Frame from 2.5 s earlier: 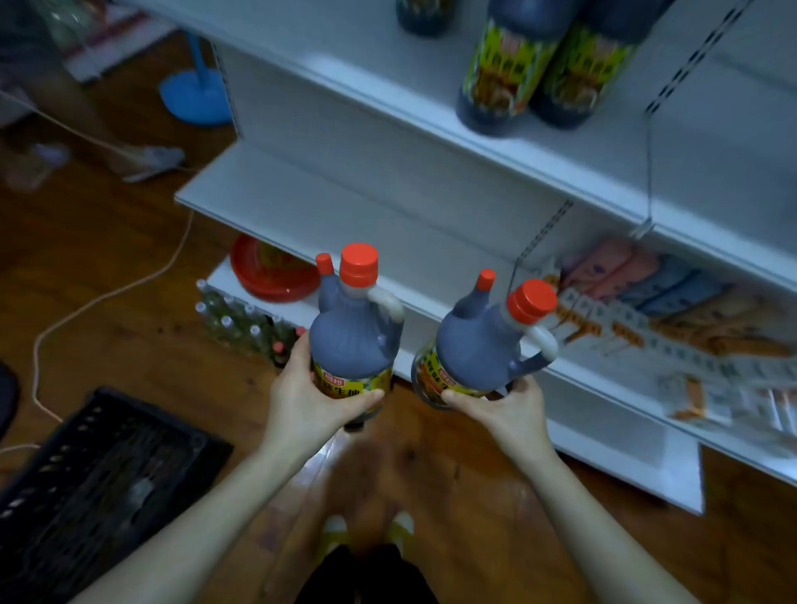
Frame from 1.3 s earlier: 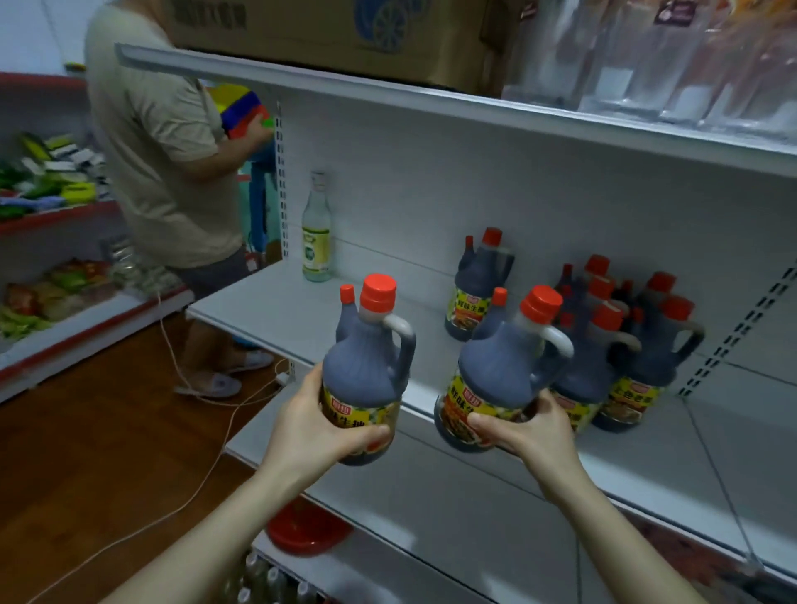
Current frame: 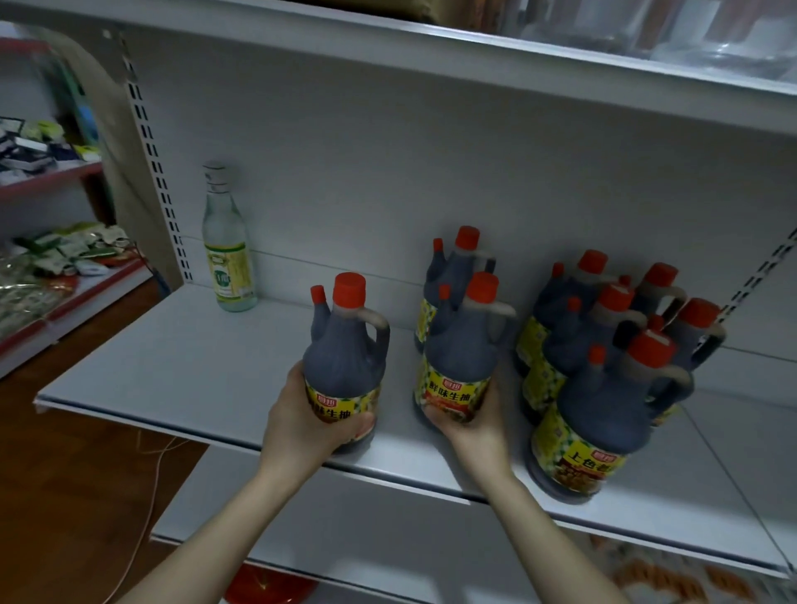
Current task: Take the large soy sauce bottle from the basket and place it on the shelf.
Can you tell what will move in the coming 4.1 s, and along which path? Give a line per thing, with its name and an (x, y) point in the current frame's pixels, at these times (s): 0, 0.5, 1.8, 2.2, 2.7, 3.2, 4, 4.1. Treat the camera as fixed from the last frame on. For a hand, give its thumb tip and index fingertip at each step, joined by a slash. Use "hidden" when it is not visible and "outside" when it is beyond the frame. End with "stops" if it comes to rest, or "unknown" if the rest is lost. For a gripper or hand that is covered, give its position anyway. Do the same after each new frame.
large soy sauce jug with red cap: (344, 367) (344, 365) (344, 365) (361, 370) (426, 372) (433, 378) stops
large soy sauce jug with red cap: (461, 355) (451, 330) (454, 347) (485, 344) stops
left hand: (372, 415)/(321, 355) (373, 413)/(325, 353) (368, 421)/(328, 355) (379, 428)/(340, 360) (448, 432)/(408, 372) (457, 445)/(414, 377) (443, 452)/(405, 369) (444, 451)/(407, 370)
right hand: (421, 408)/(459, 363) (419, 385)/(454, 344) (423, 395)/(445, 369) (452, 450)/(467, 425) (461, 456)/(474, 441) (465, 466)/(473, 431) (461, 459)/(474, 434) (459, 462)/(475, 431)

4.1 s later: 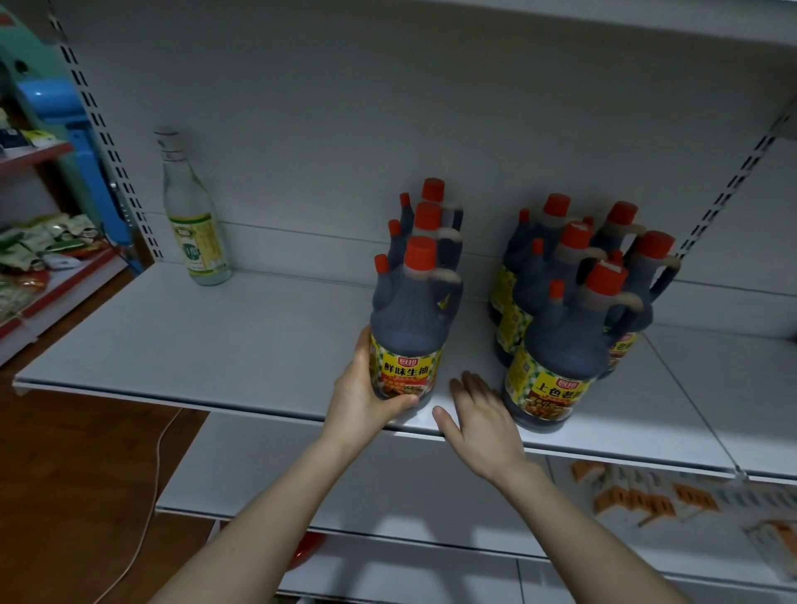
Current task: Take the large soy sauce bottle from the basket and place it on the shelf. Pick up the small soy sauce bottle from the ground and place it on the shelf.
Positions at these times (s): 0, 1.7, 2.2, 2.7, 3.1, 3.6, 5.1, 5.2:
large soy sauce jug with red cap: (410, 325) hidden hidden hidden hidden hidden (524, 570) (524, 570)
left hand: (421, 394)/(381, 323) outside unknown
right hand: (436, 404)/(453, 378) outside unknown

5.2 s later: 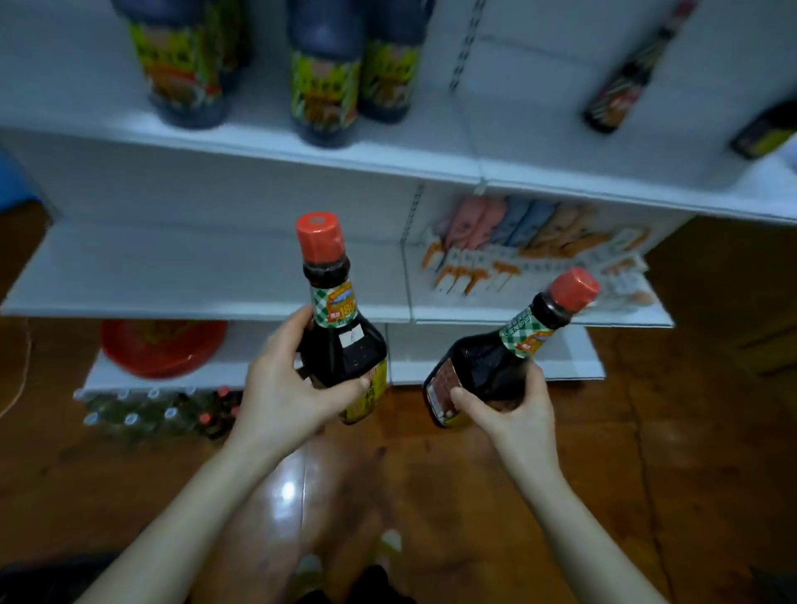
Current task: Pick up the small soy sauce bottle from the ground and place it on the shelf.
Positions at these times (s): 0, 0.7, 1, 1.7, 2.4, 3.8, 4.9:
small soy sauce bottle with price sticker: (341, 339) outside outside outside outside (787, 110) (764, 100)
small soy sauce bottle with yellow label: (498, 356) outside outside outside outside (782, 109) (787, 107)
left hand: (366, 383)/(324, 298) outside outside outside outside (793, 124)/(760, 100) (752, 117)/(741, 92)
right hand: (451, 393)/(491, 350) outside outside outside outside (750, 141)/(757, 156) (759, 147)/(775, 140)

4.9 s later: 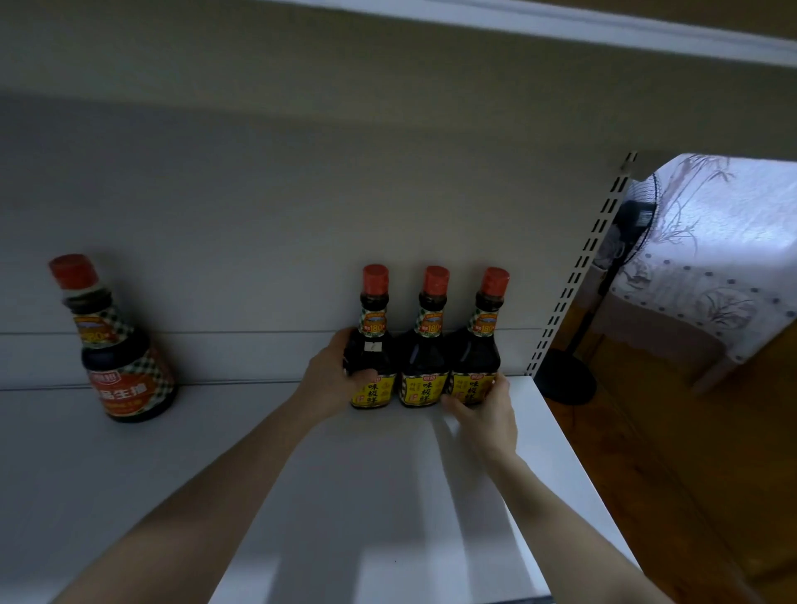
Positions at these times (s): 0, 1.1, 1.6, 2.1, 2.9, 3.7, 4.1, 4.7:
left hand: (374, 372)/(362, 329) (174, 500)/(158, 438) unknown
right hand: (443, 396)/(484, 374) (317, 446)/(350, 400) outside outside outside outside outside outside

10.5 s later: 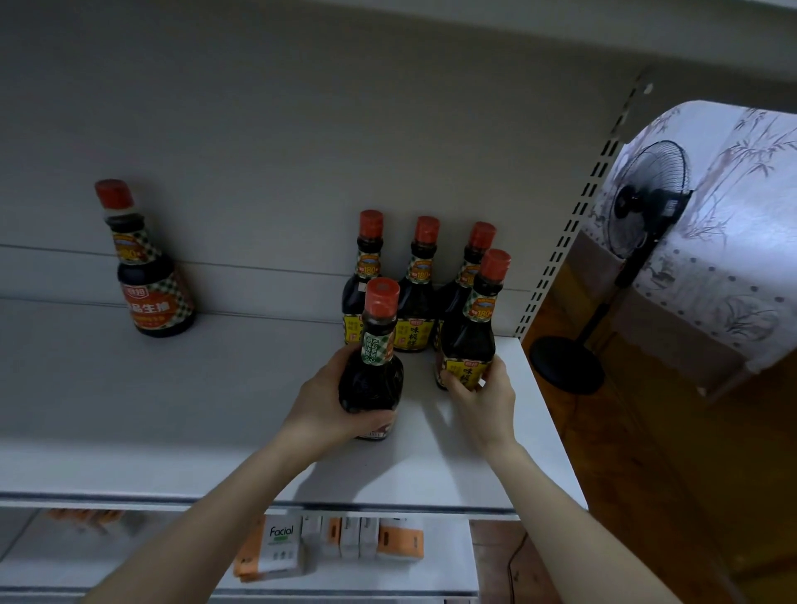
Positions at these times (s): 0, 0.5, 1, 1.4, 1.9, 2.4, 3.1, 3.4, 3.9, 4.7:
small soy sauce bottle with yellow label: (372, 371) (376, 369) (408, 328) (408, 328) (418, 329) stops
left hand: (395, 414)/(373, 344) (407, 390)/(374, 343) (390, 345)/(400, 313) (394, 343)/(400, 304) (411, 341)/(413, 308) (403, 341)/(402, 301) (409, 345)/(404, 302) stops
right hand: (444, 374)/(471, 351) (447, 397)/(492, 368) (453, 421)/(478, 426) (452, 421)/(475, 422) (452, 423)/(477, 432) (452, 422)/(479, 435) (458, 375)/(474, 344) (458, 372)/(476, 342) (462, 380)/(477, 353) (455, 395)/(488, 368)

